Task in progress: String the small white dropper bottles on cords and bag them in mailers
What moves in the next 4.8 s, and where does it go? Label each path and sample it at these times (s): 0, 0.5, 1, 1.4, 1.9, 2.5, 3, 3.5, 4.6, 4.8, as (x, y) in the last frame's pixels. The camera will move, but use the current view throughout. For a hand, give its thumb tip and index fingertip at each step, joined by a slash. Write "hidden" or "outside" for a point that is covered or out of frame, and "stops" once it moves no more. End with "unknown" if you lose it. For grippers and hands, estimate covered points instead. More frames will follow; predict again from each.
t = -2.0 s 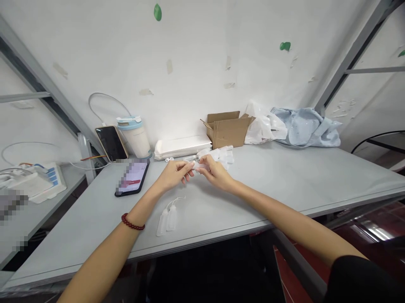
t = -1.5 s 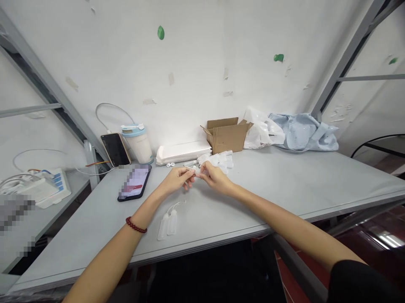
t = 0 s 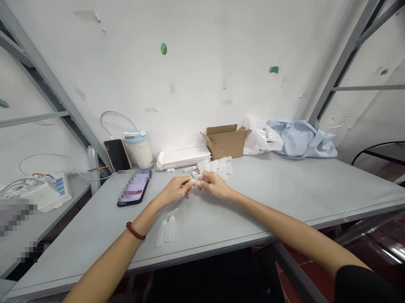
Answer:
small white dropper bottle with cord: (198, 183) (195, 175) (190, 182) (195, 184) stops
small white dropper bottle with cord: (170, 230) (170, 230) (170, 230) (170, 230) (180, 210) (191, 180) (194, 181) stops
small white bottle cap: (168, 171) (168, 171) (167, 172) (170, 172) (174, 174) (182, 176) (183, 173) (184, 174) hidden hidden
left hand: (197, 181)/(191, 190) (168, 173)/(170, 169) (169, 174)/(171, 173) (172, 180)/(171, 180) (178, 176)/(177, 177) (187, 173)/(187, 168) (191, 174)/(189, 170) (189, 173)/(189, 166) (194, 176)/(194, 169) (196, 177)/(195, 170)
right hand: (197, 182)/(200, 183) (201, 182)/(195, 177) (202, 185)/(193, 180) (182, 215)/(177, 208) (177, 235)/(177, 225) (191, 192)/(189, 190) (196, 186)/(195, 184) (199, 180)/(198, 177) (195, 184)/(199, 181) (194, 190)/(199, 182)

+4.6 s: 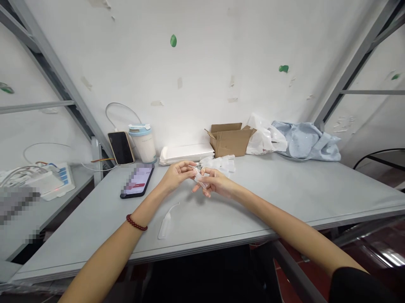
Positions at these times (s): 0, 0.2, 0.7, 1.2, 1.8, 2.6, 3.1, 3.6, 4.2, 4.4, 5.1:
small white dropper bottle with cord: (165, 226) (165, 226) (165, 226) (165, 226) (165, 226) (165, 226) (165, 226) (165, 226) (165, 226) (165, 226) (182, 195)
left hand: (198, 172)/(198, 166) (200, 173)/(199, 166) (198, 174)/(201, 162) (199, 174)/(199, 164) (195, 173)/(192, 164) (195, 171)/(194, 166) (199, 175)/(190, 166) (172, 169)/(176, 164) (176, 171)/(180, 169) stops
right hand: (199, 179)/(202, 177) (197, 185)/(202, 178) (200, 183)/(198, 178) (200, 181)/(204, 178) (198, 182)/(205, 178) (201, 172)/(207, 173) (202, 171)/(208, 173) (207, 166)/(210, 166) (205, 171)/(204, 167) (192, 182)/(191, 175) (182, 208)/(181, 204)

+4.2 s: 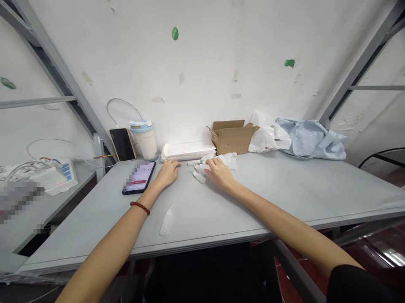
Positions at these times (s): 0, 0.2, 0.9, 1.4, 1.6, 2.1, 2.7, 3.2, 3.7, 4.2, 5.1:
small white dropper bottle with cord: (166, 222) (166, 222) (183, 192) (192, 170) (194, 171) (199, 172) stops
small white bottle cap: (177, 164) (177, 164) (179, 165) (188, 164) (190, 165) hidden hidden hidden hidden hidden hidden
left hand: (177, 168)/(181, 166) (177, 168)/(181, 168) (179, 166)/(180, 166) (188, 164)/(190, 164) (190, 165)/(193, 165) (196, 169)/(197, 171) (198, 170)/(197, 170) (198, 164)/(193, 175) (200, 170)/(199, 172) (198, 167)/(196, 176) (198, 168)/(196, 172)
right hand: (206, 168)/(205, 164) (193, 179)/(192, 173) (183, 205)/(182, 201) (194, 174)/(195, 174) (195, 173)/(198, 172) (200, 167)/(202, 169) (201, 166)/(204, 170) (198, 166)/(202, 167) (200, 163)/(204, 172) (198, 167)/(201, 172) (199, 170)/(202, 174)

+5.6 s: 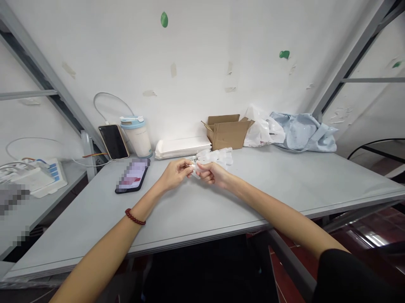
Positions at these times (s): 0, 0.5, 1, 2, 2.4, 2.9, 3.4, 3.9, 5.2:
left hand: (196, 168)/(196, 168) (196, 163)/(193, 171) (196, 162)/(194, 168) (191, 162)/(189, 165) (188, 160)/(190, 162) (188, 161)/(190, 164) (189, 163)/(191, 166) (193, 166)/(192, 170) (189, 162)/(189, 166)
right hand: (196, 162)/(199, 173) (194, 166)/(201, 171) (195, 162)/(201, 171) (200, 158)/(201, 164) (199, 159)/(200, 165) (199, 159)/(200, 165) (198, 162)/(201, 168) (198, 165)/(198, 170) (196, 162)/(197, 168)

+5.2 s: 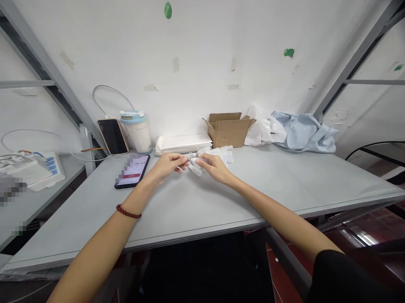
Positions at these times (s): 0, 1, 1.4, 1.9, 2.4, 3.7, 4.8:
small white dropper bottle with cord: (194, 162) (194, 162) (194, 162) (194, 168) (189, 172) (196, 162) (196, 163)
left hand: (190, 158)/(189, 163) (188, 157)/(189, 161) (191, 165)/(190, 168) (165, 158)/(163, 162) unknown
right hand: (196, 159)/(197, 165) (196, 160)/(197, 165) (195, 162)/(196, 166) (196, 172)/(192, 168) (195, 177)/(189, 176) (202, 156)/(199, 157) (202, 158)/(198, 159)

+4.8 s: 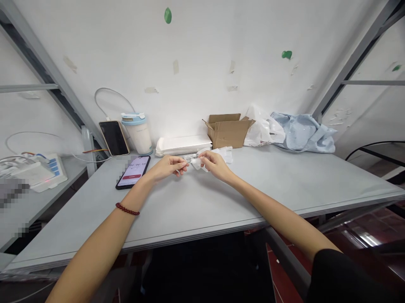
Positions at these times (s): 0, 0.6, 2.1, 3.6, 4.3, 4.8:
left hand: (189, 164)/(188, 168) (193, 169)/(190, 175) (193, 169)/(189, 174) (179, 169)/(171, 174) (187, 169)/(186, 170) (187, 160)/(180, 169)
right hand: (202, 158)/(198, 160) (201, 160)/(197, 164) (199, 159)/(198, 164) (196, 168)/(193, 165) (200, 155)/(202, 154) (202, 151)/(204, 155)

